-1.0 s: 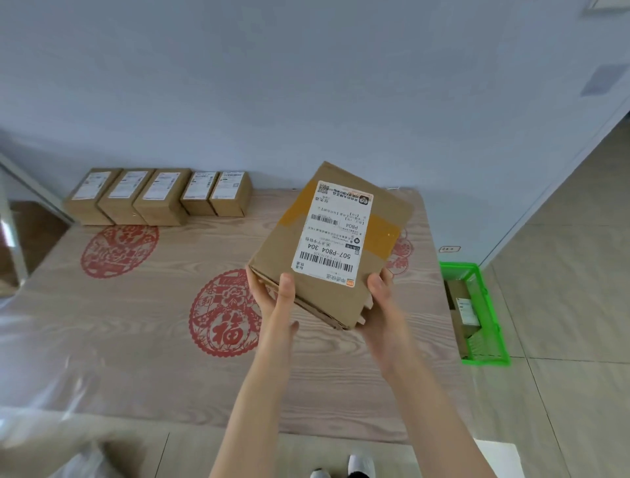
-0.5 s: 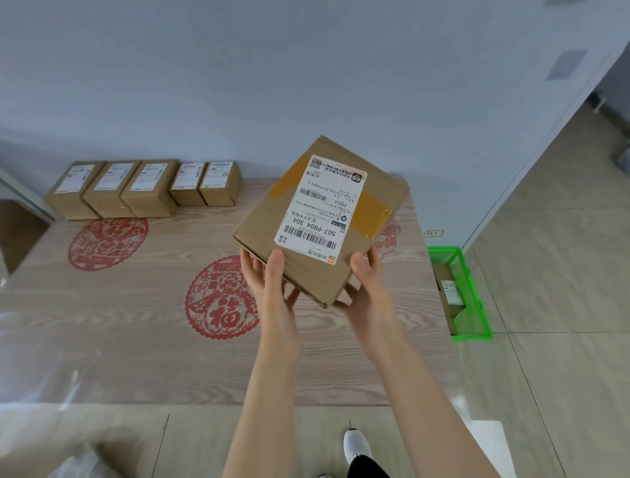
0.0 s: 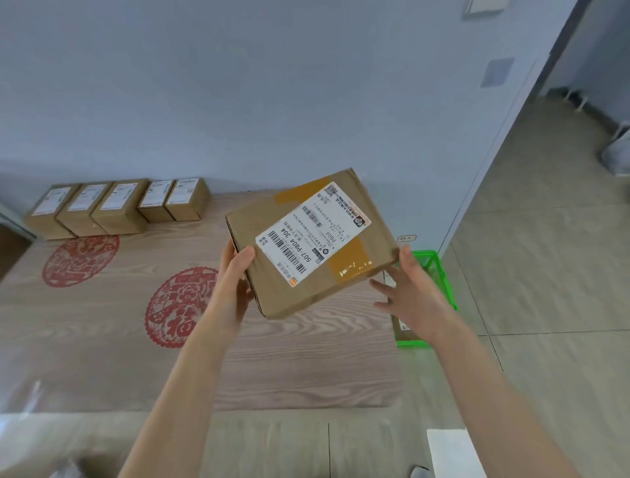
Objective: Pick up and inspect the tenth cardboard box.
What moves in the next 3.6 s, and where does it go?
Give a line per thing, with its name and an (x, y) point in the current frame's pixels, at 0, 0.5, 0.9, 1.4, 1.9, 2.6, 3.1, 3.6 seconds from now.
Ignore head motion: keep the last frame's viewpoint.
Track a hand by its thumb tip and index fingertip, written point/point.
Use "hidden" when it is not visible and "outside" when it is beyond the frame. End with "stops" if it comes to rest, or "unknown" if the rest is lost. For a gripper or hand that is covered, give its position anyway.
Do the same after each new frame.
cardboard box with yellow tape and white label: (312, 241) (473, 239) (487, 206) (511, 153) (506, 145) (462, 182) (440, 244) (431, 263)
left hand: (262, 247)/(256, 233) (457, 215)/(438, 222) (487, 167)/(467, 188) (480, 115)/(492, 129) (490, 124)/(468, 136) (471, 185)/(436, 194) (441, 252)/(420, 252) (419, 275)/(414, 272)
right hand: (405, 249)/(377, 243) (558, 235)/(488, 241) (545, 216)/(494, 221) (571, 156)/(514, 172) (546, 150)/(508, 168) (487, 194)/(471, 198) (453, 253)/(445, 259) (427, 274)/(423, 277)

